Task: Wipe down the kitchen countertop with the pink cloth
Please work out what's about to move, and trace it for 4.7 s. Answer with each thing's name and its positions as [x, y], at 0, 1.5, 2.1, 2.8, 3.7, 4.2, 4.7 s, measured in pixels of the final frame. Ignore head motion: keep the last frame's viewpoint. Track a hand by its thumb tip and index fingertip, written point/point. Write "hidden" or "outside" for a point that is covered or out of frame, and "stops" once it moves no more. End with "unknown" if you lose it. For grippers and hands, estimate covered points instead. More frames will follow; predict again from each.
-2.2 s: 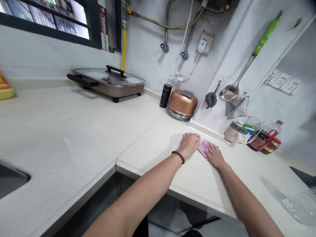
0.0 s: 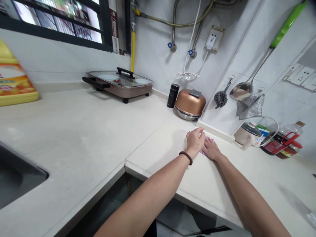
pink cloth: [205, 147] [255, 182] [207, 180] [269, 202] [227, 177] [205, 173] [205, 173]
left hand: [203, 133]/[205, 130] [204, 133]/[207, 131] [198, 131]/[199, 129] [201, 135]/[203, 133] [203, 134]/[205, 132] [204, 135]/[205, 134] [211, 145]/[212, 140]
right hand: [199, 146]/[199, 138] [252, 182]/[253, 174] [204, 188]/[204, 169] [268, 204]/[265, 190] [223, 183]/[223, 168] [213, 169]/[211, 154] [249, 162]/[242, 155]

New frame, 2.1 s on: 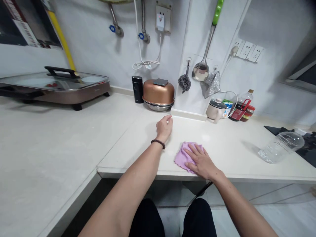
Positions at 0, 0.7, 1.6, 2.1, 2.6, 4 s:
pink cloth: [188, 157] [237, 155] [205, 149] [184, 152] [184, 152] [106, 147]
left hand: [170, 119]/[172, 116] [174, 121]/[176, 119] [176, 120]/[178, 118] [177, 120]/[178, 119] [184, 127]/[185, 123] [105, 145]/[114, 140]
right hand: [185, 164]/[183, 149] [235, 157]/[234, 148] [201, 154]/[200, 143] [188, 146]/[186, 135] [216, 132]/[212, 128] [207, 136]/[206, 137]

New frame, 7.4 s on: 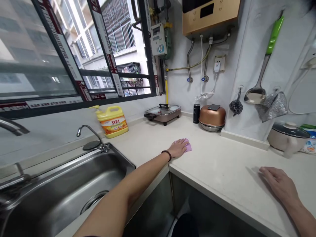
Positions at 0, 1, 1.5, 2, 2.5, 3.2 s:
pink cloth: [185, 145] [242, 163] [201, 136] [208, 154] [255, 199] [150, 144]
left hand: [187, 147]/[189, 142] [248, 167]/[249, 160] [203, 137]/[203, 134] [210, 157]/[212, 151] [261, 210]/[266, 199] [151, 144]/[151, 141]

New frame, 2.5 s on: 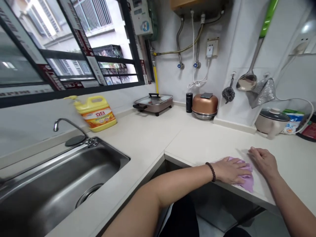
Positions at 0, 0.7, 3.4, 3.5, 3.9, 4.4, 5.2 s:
pink cloth: [242, 175] [142, 135] [163, 139] [159, 147] [110, 206] [154, 146] [249, 157]
left hand: [247, 183]/[251, 174] [144, 136]/[143, 133] [164, 140]/[167, 135] [159, 149]/[163, 142] [110, 213]/[123, 189] [154, 149]/[157, 142] [253, 162]/[255, 153]

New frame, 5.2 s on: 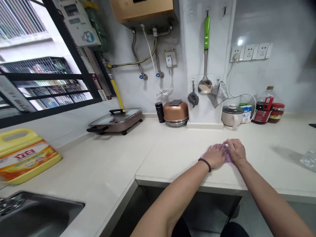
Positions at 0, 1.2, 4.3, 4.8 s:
pink cloth: [223, 153] [219, 138] [167, 144] [175, 143]
large clear plastic bottle: [310, 159] [310, 159] [262, 136] [268, 139]
left hand: [227, 157]/[227, 148] [221, 144]/[221, 138] [169, 145]/[170, 140] [179, 145]/[180, 140]
right hand: [228, 140]/[224, 145] [222, 141]/[219, 147] [251, 136]/[267, 127] [252, 143]/[263, 130]

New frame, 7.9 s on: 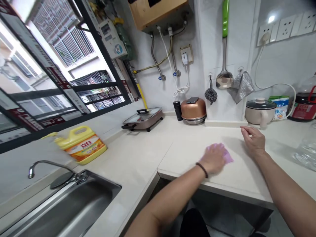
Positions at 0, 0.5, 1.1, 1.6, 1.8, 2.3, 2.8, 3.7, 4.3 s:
pink cloth: [223, 154] [229, 165] [168, 157] [247, 177] [253, 163] [209, 131] [175, 137] [200, 135] [184, 124]
left hand: [226, 158]/[226, 149] [234, 171]/[236, 160] [169, 159]/[172, 152] [249, 184]/[255, 176] [260, 168]/[262, 162] [209, 132]/[210, 129] [176, 137]/[176, 134] [201, 136]/[203, 132] [184, 124]/[184, 121]
right hand: [243, 129]/[240, 128] [251, 129]/[249, 128] [244, 131]/[242, 131] [250, 128]/[247, 130] [252, 127]/[248, 129] [246, 129]/[243, 132] [244, 131]/[243, 133] [239, 132]/[238, 135] [231, 136]/[231, 138]

